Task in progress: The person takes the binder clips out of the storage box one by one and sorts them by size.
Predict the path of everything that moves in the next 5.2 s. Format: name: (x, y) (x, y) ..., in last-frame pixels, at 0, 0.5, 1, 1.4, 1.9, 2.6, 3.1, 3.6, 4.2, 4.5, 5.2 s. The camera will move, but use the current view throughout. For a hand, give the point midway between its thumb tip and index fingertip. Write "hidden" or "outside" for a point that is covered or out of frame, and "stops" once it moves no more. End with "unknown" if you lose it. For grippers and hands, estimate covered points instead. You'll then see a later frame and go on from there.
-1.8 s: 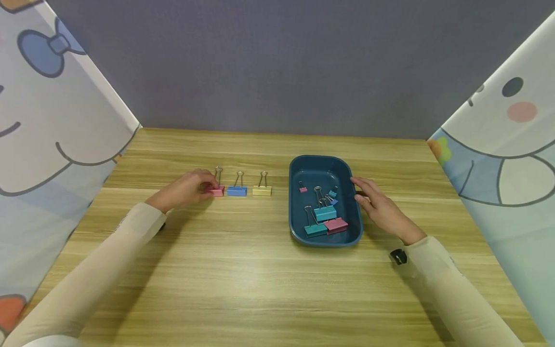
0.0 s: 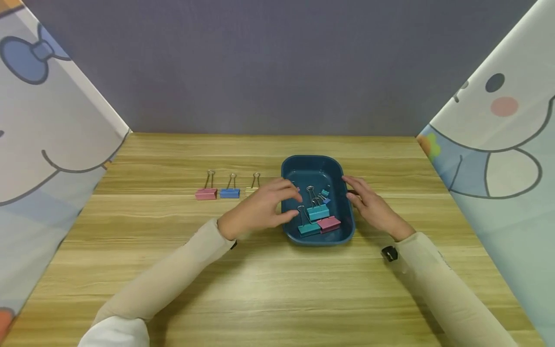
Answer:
large turquoise binder clip: (318, 212) (318, 212) (318, 212) (321, 211) (321, 212) (322, 204) (317, 197) (302, 194) (288, 187) (266, 184) (248, 214)
left hand: (299, 212) (317, 211) (319, 215) (319, 219) (318, 217) (319, 208) (315, 203) (299, 200) (283, 191) (259, 189) (242, 219)

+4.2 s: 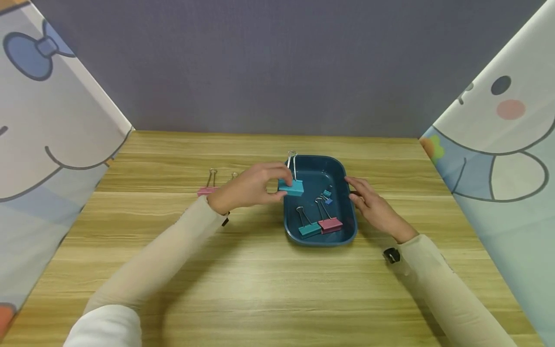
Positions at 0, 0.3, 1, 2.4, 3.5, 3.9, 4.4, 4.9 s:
large turquoise binder clip: (291, 187) (269, 183) (250, 213) (256, 223) stops
dark blue storage box: (320, 200) (320, 200) (320, 200) (316, 198) (310, 196) stops
left hand: (286, 191) (262, 189) (244, 218) (251, 230) (255, 222) (260, 205) (270, 201) (292, 213)
right hand: (351, 187) (351, 187) (351, 187) (346, 184) (339, 182) stops

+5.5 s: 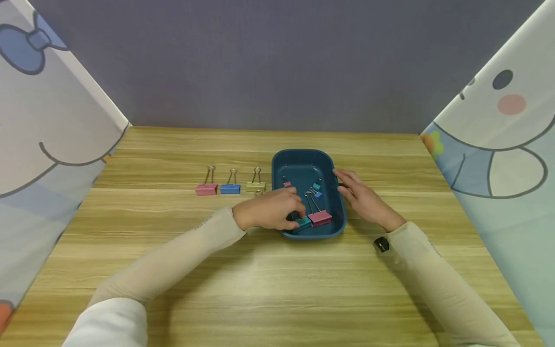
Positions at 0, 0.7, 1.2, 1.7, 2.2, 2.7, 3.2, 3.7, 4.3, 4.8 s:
large teal binder clip: (302, 224) (303, 224) (304, 224) (305, 220) (306, 208) (303, 203) (294, 200) (278, 194) (243, 199) (228, 208)
left hand: (300, 228) (302, 231) (303, 229) (304, 223) (305, 212) (302, 208) (293, 204) (277, 199) (243, 203) (226, 214)

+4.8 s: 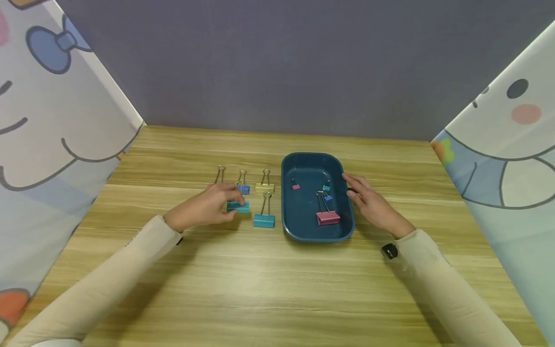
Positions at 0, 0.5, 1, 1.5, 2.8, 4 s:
large teal binder clip: (238, 206) (239, 218) stops
left hand: (235, 213) (236, 225) (237, 224) (243, 215) (304, 208) (323, 222)

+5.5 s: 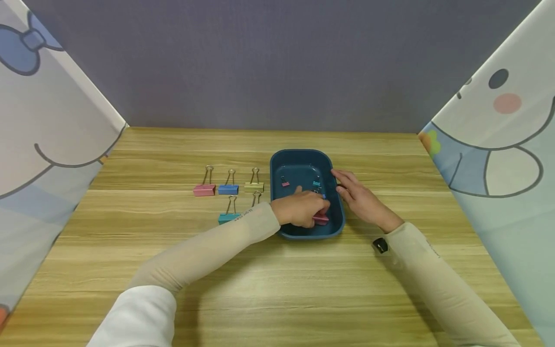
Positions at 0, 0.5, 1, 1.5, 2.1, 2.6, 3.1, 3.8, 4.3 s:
large pink binder clip: (320, 219) (315, 218) (304, 204) (290, 195) (276, 190) (258, 186) (234, 192) (197, 215) (199, 230)
left hand: (316, 224) (312, 223) (300, 208) (287, 198) (271, 193) (252, 189) (226, 197) (187, 222) (188, 236)

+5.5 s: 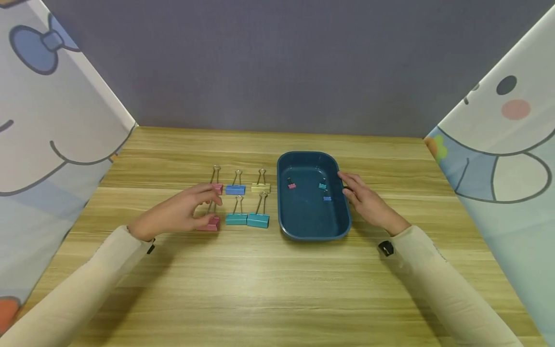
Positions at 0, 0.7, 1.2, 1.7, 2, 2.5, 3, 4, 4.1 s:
left hand: (211, 214) (243, 207) (266, 195) (288, 193) (296, 190) (298, 189) (296, 191) stops

